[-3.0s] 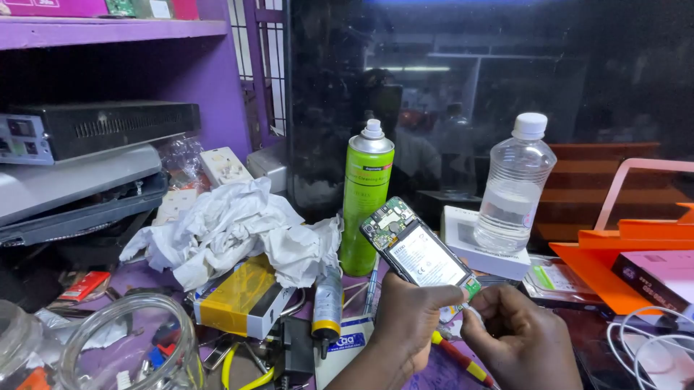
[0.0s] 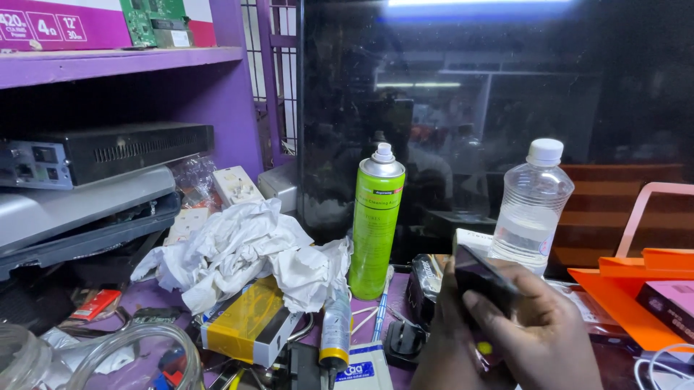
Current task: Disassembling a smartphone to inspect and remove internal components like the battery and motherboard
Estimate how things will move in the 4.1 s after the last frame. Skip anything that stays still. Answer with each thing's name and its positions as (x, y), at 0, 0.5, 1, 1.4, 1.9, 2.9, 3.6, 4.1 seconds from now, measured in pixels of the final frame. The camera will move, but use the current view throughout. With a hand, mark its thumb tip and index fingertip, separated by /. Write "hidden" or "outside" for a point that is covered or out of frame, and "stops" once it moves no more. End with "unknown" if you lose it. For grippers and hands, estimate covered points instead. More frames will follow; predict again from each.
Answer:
opened smartphone with exposed battery and circuit board: (485, 292) (472, 319) (470, 332) (463, 335) (462, 337) (477, 330) stops
right hand: (471, 300)/(468, 275) (513, 283)/(492, 262) (487, 301)/(486, 302) (480, 305)/(479, 310) (482, 306)/(485, 309) (497, 296)/(494, 298) (489, 303)/(488, 304) (492, 304)/(490, 303)

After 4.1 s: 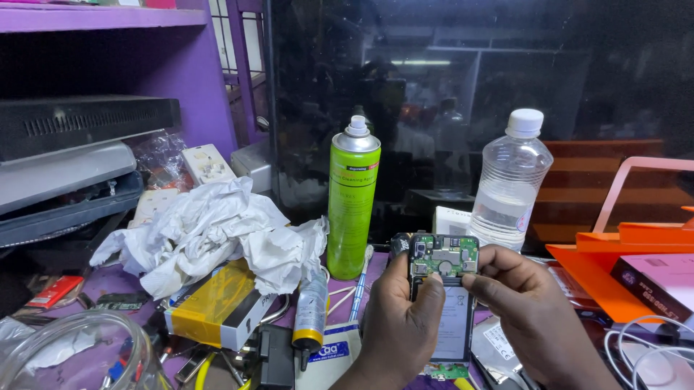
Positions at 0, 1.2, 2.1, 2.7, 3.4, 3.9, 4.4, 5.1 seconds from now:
opened smartphone with exposed battery and circuit board: (446, 305) (438, 315) (439, 316) (441, 318) (442, 321) (448, 321) stops
left hand: (435, 272)/(446, 261) (452, 286)/(446, 269) (456, 288)/(450, 266) (454, 283)/(452, 269) (455, 291)/(459, 269) (422, 283)/(442, 282) (439, 281)/(453, 283) (440, 282)/(457, 284)
right hand: (465, 277)/(463, 275) (462, 287)/(463, 285) (466, 287)/(468, 293) (472, 286)/(469, 290) (473, 289)/(467, 294) (475, 284)/(465, 294) (480, 287)/(471, 292) (480, 288)/(463, 289)

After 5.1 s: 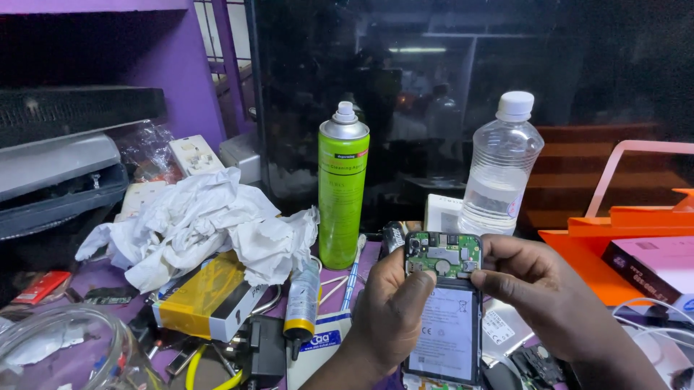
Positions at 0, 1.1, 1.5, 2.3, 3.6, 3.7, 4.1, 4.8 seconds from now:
opened smartphone with exposed battery and circuit board: (444, 309) (439, 302) (399, 258) (408, 228) (396, 231) (395, 232) (405, 235) (395, 229)
white charging cable: hidden hidden (456, 367) (456, 367) (474, 388) outside (518, 357) (465, 343)
left hand: (431, 269)/(448, 271) (426, 270)/(436, 271) (373, 231)/(375, 246) (442, 288)/(448, 237) (435, 281)/(420, 224) (437, 282)/(422, 225) (443, 270)/(437, 223) (436, 256)/(425, 222)
right hand: (471, 274)/(454, 275) (460, 269)/(452, 267) (435, 316)/(405, 295) (450, 285)/(431, 277) (436, 330)/(456, 341) (437, 333)/(455, 340) (484, 281)/(486, 288) (468, 297)/(457, 316)

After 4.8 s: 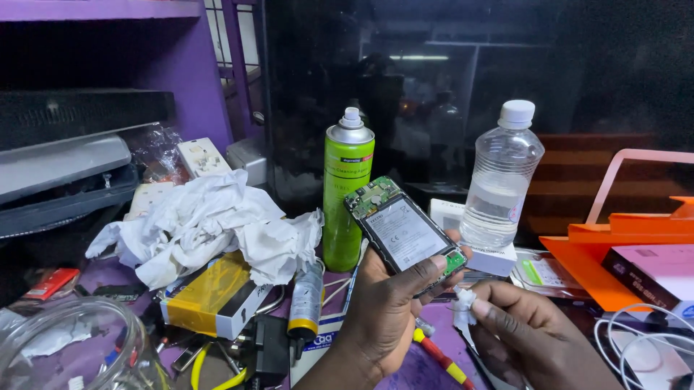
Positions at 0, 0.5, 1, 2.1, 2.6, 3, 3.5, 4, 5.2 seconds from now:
opened smartphone with exposed battery and circuit board: (403, 232) (403, 231) (400, 226) (407, 236) (417, 234) (429, 238) (435, 244) (429, 248) (412, 251)
white charging cable: (473, 344) (492, 359) (488, 357) (468, 319) hidden hidden hidden hidden hidden
left hand: (444, 259)/(432, 225) (449, 265)/(427, 222) (451, 271)/(430, 231) (429, 271)/(432, 234) (434, 262)/(448, 237) (467, 275)/(446, 224) (474, 284)/(418, 241) (449, 287)/(400, 250) (462, 284)/(403, 254)
right hand: (474, 301)/(462, 320) (462, 299)/(457, 330) (455, 299)/(448, 326) (443, 314)/(447, 288) (456, 308)/(461, 286) (473, 303)/(474, 288) (476, 312)/(476, 293) (483, 307)/(477, 289) (453, 310)/(445, 282)

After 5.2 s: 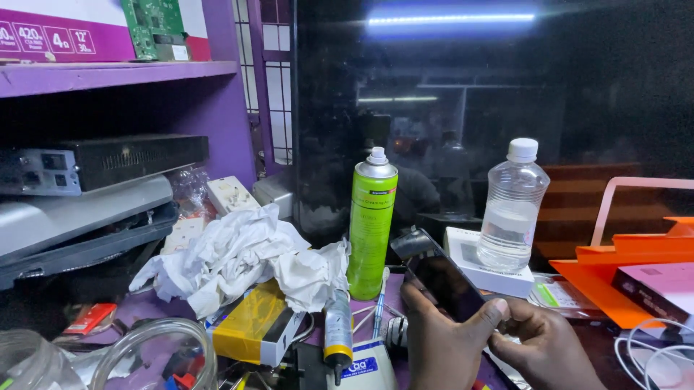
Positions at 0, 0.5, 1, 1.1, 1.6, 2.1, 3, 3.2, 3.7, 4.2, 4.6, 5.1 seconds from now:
opened smartphone with exposed battery and circuit board: (442, 278) (440, 279) (439, 278) (438, 279) (441, 279) (438, 276) (455, 264) stops
white charging cable: hidden hidden hidden hidden hidden hidden (530, 361) (532, 364) (532, 362) (534, 365) (539, 370) outside
left hand: (499, 307)/(436, 282) (498, 306)/(432, 281) (498, 306)/(436, 290) (497, 307)/(437, 289) (500, 307)/(439, 290) (497, 305)/(433, 287) (465, 297)/(448, 277) (465, 300)/(450, 277) (465, 299)/(449, 283) (464, 300)/(452, 277) (458, 308)/(432, 268) (463, 317)/(449, 280)
right hand: (486, 335)/(475, 308) (485, 336)/(475, 315) (482, 336)/(476, 320) (482, 337)/(475, 320) (482, 334)/(473, 321) (482, 334)/(472, 321) (489, 319)/(490, 318) (489, 319)/(488, 316) (490, 319)/(487, 312) (493, 317)/(483, 313) (498, 317)/(490, 314) (493, 320)/(485, 320)

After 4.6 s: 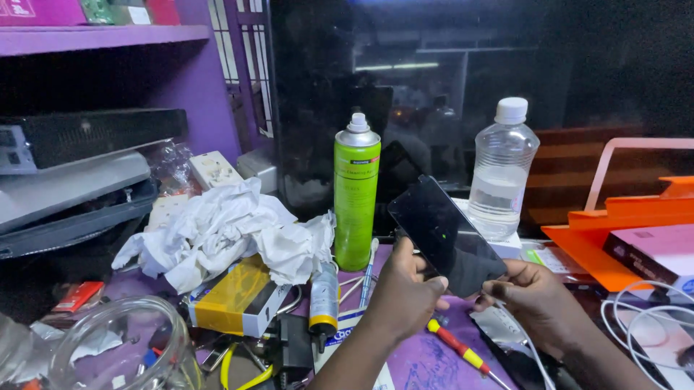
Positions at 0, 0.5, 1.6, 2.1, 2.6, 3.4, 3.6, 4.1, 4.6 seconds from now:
opened smartphone with exposed battery and circuit board: (446, 235) (442, 237) (438, 237) (437, 239) (437, 239) (426, 249) (424, 254) (421, 256) (418, 255)
white charging cable: (525, 337) (535, 366) (538, 382) (531, 367) (529, 364) outside outside (537, 352) (545, 364)
left hand: (443, 279)/(419, 239) (447, 288)/(435, 251) (446, 292)/(431, 259) (448, 293)/(432, 259) (448, 294)/(432, 257) (474, 276)/(460, 266) (473, 274)/(459, 263) (468, 276)/(460, 265) (465, 288)/(431, 246)
right hand: (486, 286)/(479, 284) (480, 290)/(472, 290) (472, 289)/(468, 292) (472, 292)/(468, 294) (471, 290)/(468, 294) (474, 294)/(468, 290) (472, 299)/(458, 291) (481, 286)/(479, 288) (486, 280)/(487, 285)

